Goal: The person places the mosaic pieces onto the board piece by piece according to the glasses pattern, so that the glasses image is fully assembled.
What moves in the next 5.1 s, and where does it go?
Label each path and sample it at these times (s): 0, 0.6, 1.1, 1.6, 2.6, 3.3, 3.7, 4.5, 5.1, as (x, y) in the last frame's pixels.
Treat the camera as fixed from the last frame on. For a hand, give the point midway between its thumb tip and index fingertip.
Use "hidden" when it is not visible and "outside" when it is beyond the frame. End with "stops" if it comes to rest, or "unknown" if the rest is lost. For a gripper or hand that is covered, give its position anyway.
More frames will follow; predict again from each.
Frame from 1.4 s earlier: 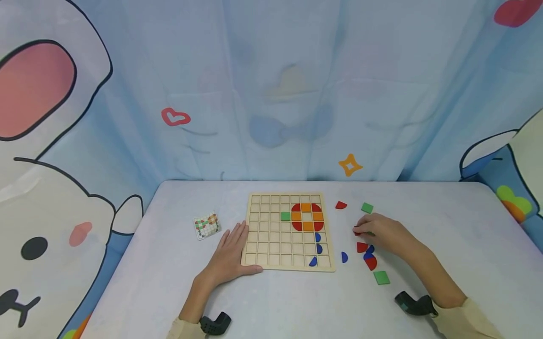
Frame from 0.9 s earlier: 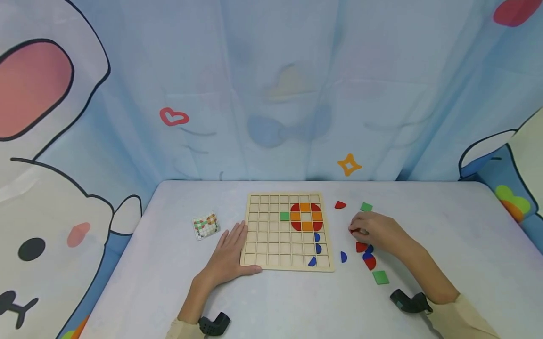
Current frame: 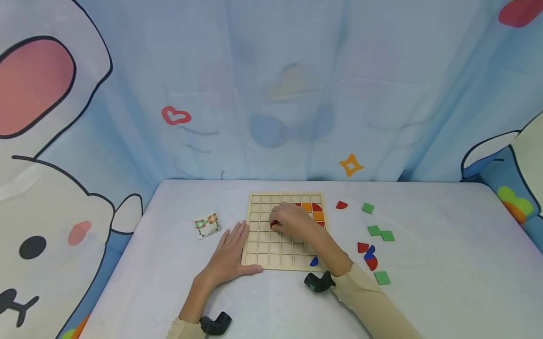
green square tile: (368, 208) (368, 208) (368, 208) (368, 208) (368, 208) (368, 208) (367, 208) (368, 208) (322, 203)
right hand: (287, 226) (286, 228) (286, 226) (286, 226) (292, 218) (372, 205) (378, 209) (378, 211) (333, 205)

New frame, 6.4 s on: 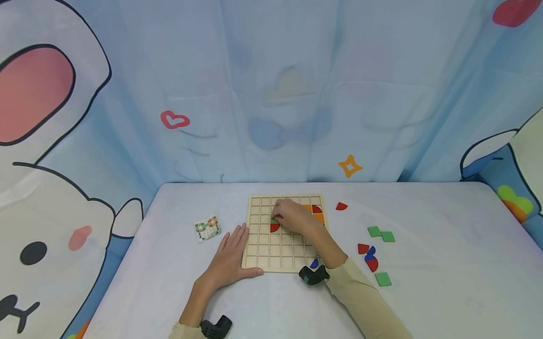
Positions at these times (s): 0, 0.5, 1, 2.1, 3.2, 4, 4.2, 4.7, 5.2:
red quarter-circle tile: (341, 206) (341, 206) (341, 206) (337, 205) (337, 204) (338, 203) (336, 198) (284, 204) (275, 208)
right hand: (288, 218) (323, 193) (353, 199) (347, 209) (348, 207) (347, 206) (344, 202) (296, 208) (289, 209)

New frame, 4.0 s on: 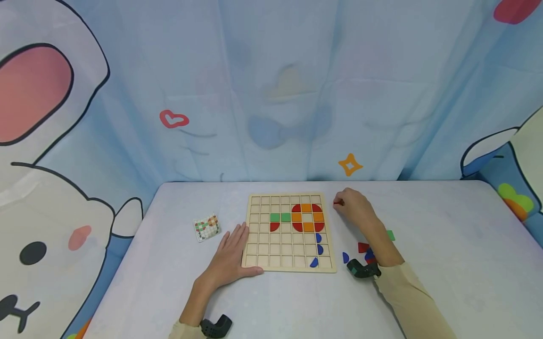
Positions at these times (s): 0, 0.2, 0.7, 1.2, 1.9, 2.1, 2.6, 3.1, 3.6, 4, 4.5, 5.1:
red quarter-circle tile: (338, 202) (336, 197) (284, 203) (275, 207) stops
green square tile: (390, 235) (390, 235) (390, 235) (390, 235) (390, 235) (390, 235) (390, 235) (390, 235) (390, 235) (390, 235) (388, 233) (374, 209)
right hand: (347, 205) (344, 201) (296, 207) (288, 208) (289, 205) (297, 207) (351, 224) (388, 230) (393, 234) (394, 233) (396, 232) (383, 212)

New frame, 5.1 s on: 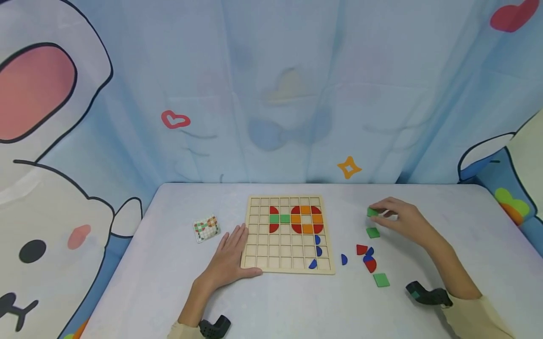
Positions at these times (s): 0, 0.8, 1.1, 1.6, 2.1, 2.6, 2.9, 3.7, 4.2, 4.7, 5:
green square tile: (372, 212) (274, 213) (265, 210) stops
right hand: (381, 214) (287, 215) (278, 212) (278, 212) (277, 214) (293, 210) (336, 218) (369, 251) (367, 249) (370, 246) (371, 245)

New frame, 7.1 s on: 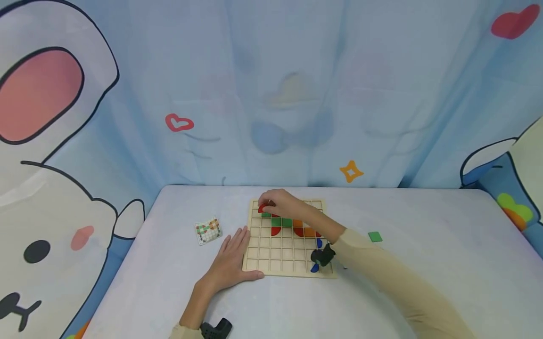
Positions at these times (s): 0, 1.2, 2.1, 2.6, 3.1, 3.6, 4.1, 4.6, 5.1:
green square tile: (375, 236) (375, 236) (375, 236) (375, 236) (375, 236) (377, 237) (376, 236) (368, 231) (303, 225)
right hand: (277, 207) (272, 213) (314, 235) (364, 232) (384, 237) (387, 237) (387, 237) (377, 234) (316, 228)

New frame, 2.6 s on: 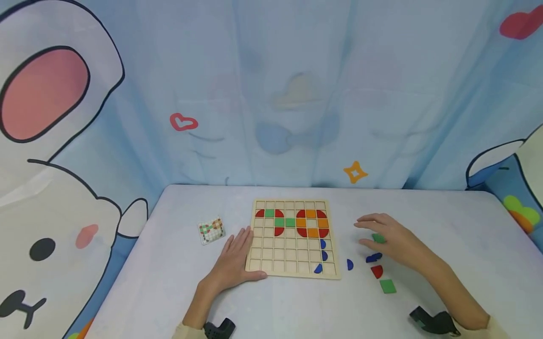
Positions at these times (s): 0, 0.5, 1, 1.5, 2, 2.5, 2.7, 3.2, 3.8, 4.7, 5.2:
green square tile: (378, 238) (378, 238) (382, 238) (381, 238) (372, 233) (307, 226) (281, 222) (262, 222) stops
right hand: (369, 234) (388, 238) (392, 239) (391, 239) (381, 235) (319, 228) (293, 226) (275, 224) (277, 225) (330, 234) (370, 245)

